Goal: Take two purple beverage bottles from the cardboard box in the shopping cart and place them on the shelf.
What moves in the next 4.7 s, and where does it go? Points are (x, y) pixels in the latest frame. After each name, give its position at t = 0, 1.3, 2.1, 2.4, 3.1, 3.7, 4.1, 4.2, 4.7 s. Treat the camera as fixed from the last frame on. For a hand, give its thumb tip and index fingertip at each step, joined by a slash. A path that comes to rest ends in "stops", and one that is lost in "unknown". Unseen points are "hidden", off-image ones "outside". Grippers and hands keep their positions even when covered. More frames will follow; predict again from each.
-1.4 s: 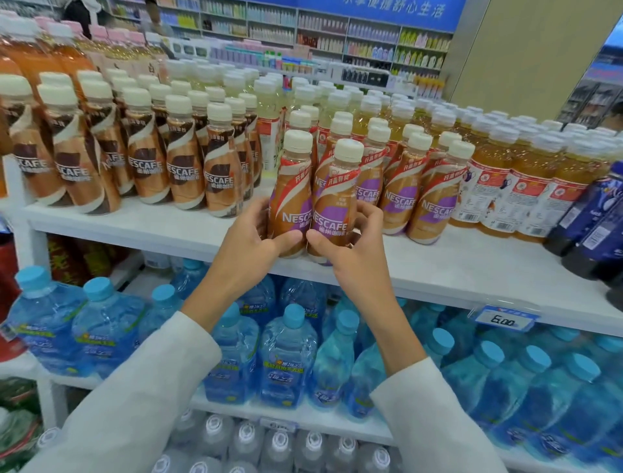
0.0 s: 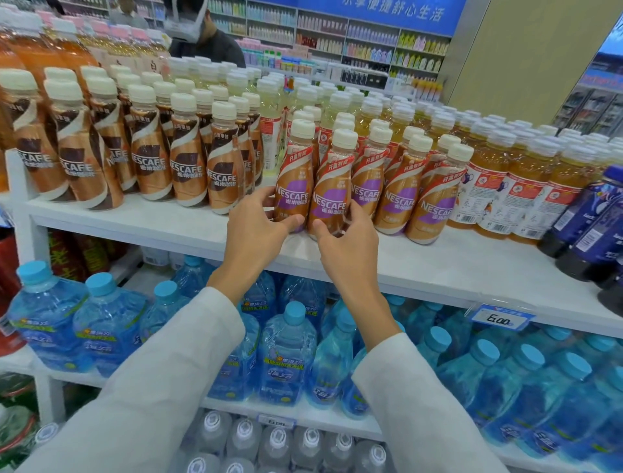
left hand: (306, 215)/(278, 185) (285, 240)/(260, 210) outside outside outside outside outside outside outside
right hand: (312, 216)/(340, 197) (305, 252)/(329, 221) outside outside outside outside outside outside outside

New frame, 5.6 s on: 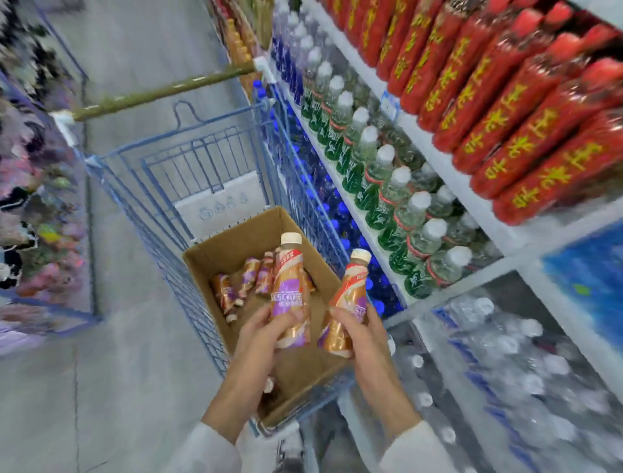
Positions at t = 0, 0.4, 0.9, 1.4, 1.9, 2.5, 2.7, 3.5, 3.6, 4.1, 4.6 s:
purple-label Nescafe bottle: (289, 291) (512, 346) hidden hidden hidden hidden hidden hidden hidden hidden hidden
purple-label Nescafe bottle: (347, 303) (578, 405) hidden hidden hidden hidden hidden hidden hidden hidden hidden
left hand: (303, 316)/(301, 306) (525, 401)/(505, 363) unknown
right hand: (327, 310)/(338, 298) (549, 412)/(560, 389) unknown

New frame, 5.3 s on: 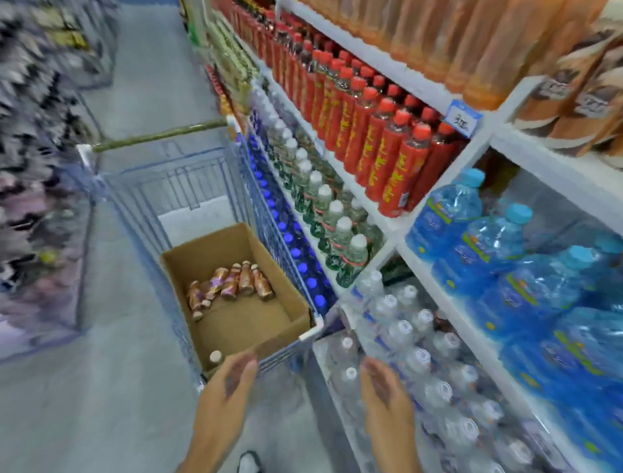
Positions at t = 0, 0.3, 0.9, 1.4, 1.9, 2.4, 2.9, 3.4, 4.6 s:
purple-label Nescafe bottle: (231, 282) (231, 282) (231, 282) (231, 282) (232, 279) (218, 296) (189, 298) (183, 289) (350, 281)
purple-label Nescafe bottle: (215, 285) (215, 285) (215, 285) (215, 285) (215, 285) (215, 285) (213, 289) (206, 284) (394, 302)
left hand: (250, 364)/(255, 354) (173, 366)/(175, 357) (191, 290)/(195, 285) (228, 263)/(226, 265) (238, 285)/(222, 284) (228, 293)/(213, 303) (203, 286)/(186, 303) (195, 278)/(178, 289) (378, 318)/(355, 289)
right hand: (349, 373)/(350, 361) (269, 354)/(267, 344) (252, 274)/(250, 272) (258, 276)/(258, 272) (257, 297)/(259, 291) (229, 269)/(228, 268) (219, 281)/(213, 278) (209, 290)/(214, 285) (390, 322)/(388, 305)

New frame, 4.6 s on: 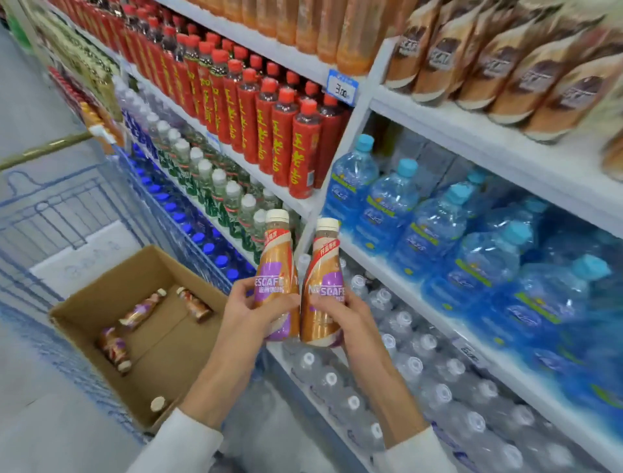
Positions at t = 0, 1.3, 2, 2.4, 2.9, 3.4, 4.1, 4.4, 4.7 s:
purple-label Nescafe bottle: (276, 276) outside outside outside outside outside outside outside outside
purple-label Nescafe bottle: (323, 283) outside outside outside outside outside outside outside outside
left hand: (311, 305)/(283, 282) outside outside outside outside outside outside outside outside
right hand: (323, 305)/(319, 287) outside outside outside outside outside outside outside outside

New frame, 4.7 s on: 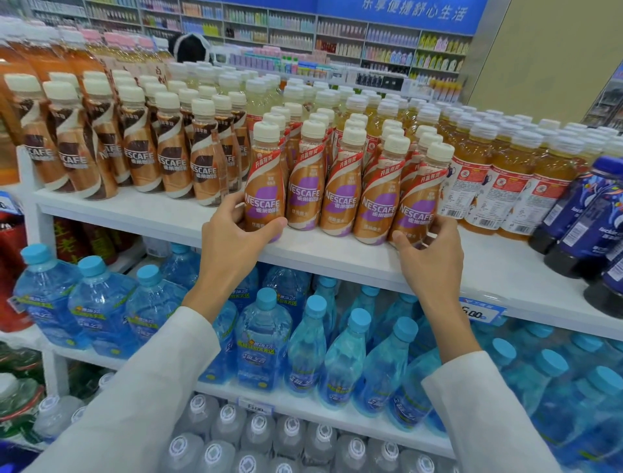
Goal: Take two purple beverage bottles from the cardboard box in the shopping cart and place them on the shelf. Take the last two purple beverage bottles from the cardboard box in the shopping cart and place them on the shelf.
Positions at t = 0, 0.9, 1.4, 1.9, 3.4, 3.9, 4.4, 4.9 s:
left hand: (286, 219)/(256, 195) (277, 220)/(251, 193) (245, 260)/(215, 229) outside outside unknown
right hand: (395, 228)/(428, 211) (396, 228)/(429, 211) (383, 251)/(420, 226) (76, 442)/(99, 400) outside unknown

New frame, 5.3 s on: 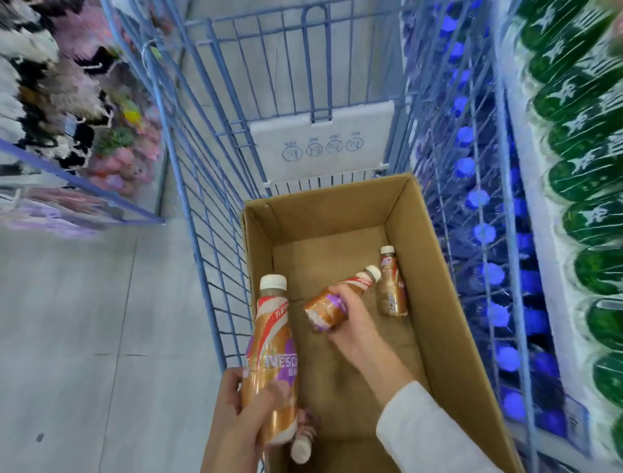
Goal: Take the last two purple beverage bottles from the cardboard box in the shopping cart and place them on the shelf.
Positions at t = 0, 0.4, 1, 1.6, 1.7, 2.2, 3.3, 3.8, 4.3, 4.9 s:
purple-label Nescafe bottle: (272, 359) (301, 374) outside hidden hidden hidden hidden hidden hidden hidden
purple-label Nescafe bottle: (340, 298) (467, 464) hidden hidden hidden hidden hidden hidden hidden hidden
left hand: (301, 401)/(275, 370) outside unknown
right hand: (327, 292)/(328, 294) outside/(427, 419) unknown

